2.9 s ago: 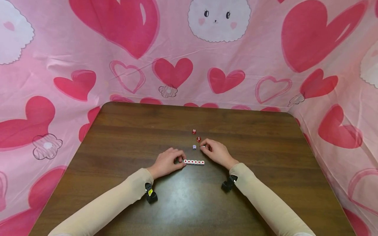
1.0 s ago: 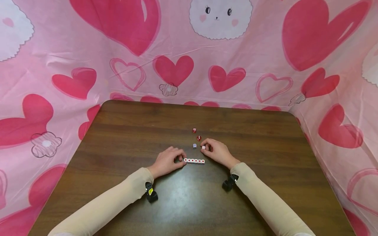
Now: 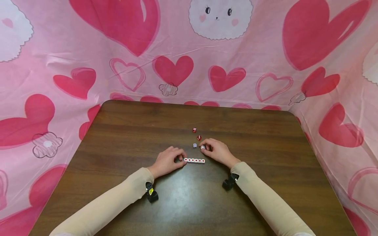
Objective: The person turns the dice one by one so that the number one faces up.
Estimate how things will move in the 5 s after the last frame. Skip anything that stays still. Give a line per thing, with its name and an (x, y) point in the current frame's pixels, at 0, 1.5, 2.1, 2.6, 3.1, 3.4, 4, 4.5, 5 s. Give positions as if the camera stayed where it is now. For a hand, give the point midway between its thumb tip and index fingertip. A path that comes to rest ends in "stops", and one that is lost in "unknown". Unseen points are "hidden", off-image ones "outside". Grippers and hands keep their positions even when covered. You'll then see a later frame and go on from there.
white die: (203, 147) (201, 147) (201, 147) (205, 152) (207, 161) stops
left hand: (186, 163) (186, 163) (186, 163) (186, 163) (186, 163) (186, 163) (186, 163) (185, 153) (194, 146)
right hand: (201, 150) (201, 149) (201, 149) (205, 155) (206, 164) stops

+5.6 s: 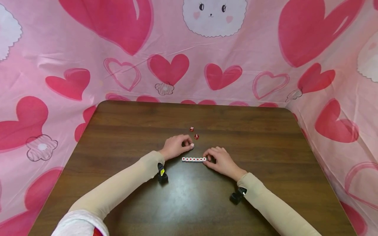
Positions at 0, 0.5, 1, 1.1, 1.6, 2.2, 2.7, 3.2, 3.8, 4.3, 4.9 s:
white die: (192, 145) (192, 146) (192, 147) (192, 147) (185, 152) (179, 157) stops
left hand: (192, 147) (192, 146) (192, 148) (192, 149) (184, 155) (177, 160) stops
right hand: (204, 162) (203, 162) (203, 162) (203, 162) (203, 163) (203, 163) (203, 163) (203, 162) (202, 161) (202, 141) (197, 137)

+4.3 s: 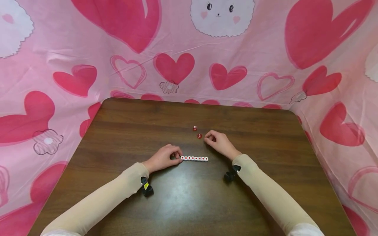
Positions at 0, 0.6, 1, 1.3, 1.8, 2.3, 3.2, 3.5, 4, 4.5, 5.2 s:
red die: (200, 136) (200, 137) (200, 137) (201, 138) (201, 139) (202, 139) (202, 139) (201, 139) (201, 140) (201, 141) (207, 148)
right hand: (205, 140) (200, 136) (200, 139) (201, 140) (202, 141) (202, 141) (202, 141) (202, 141) (201, 141) (202, 143) (208, 149)

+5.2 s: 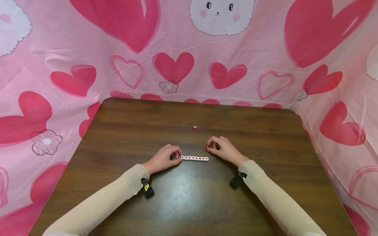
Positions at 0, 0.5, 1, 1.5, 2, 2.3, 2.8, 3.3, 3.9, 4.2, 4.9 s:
red die: (207, 147) (212, 159) stops
left hand: (182, 160) (182, 160) (182, 160) (183, 148) (192, 130) (194, 125) (195, 126) (196, 129) (195, 131) (196, 131) (194, 135)
right hand: (208, 149) (213, 162) stops

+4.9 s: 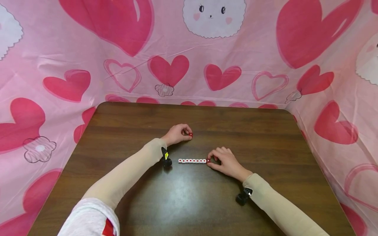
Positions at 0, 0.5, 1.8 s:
red die: (191, 134) (187, 137) (176, 161)
left hand: (191, 137) (188, 140) (176, 164)

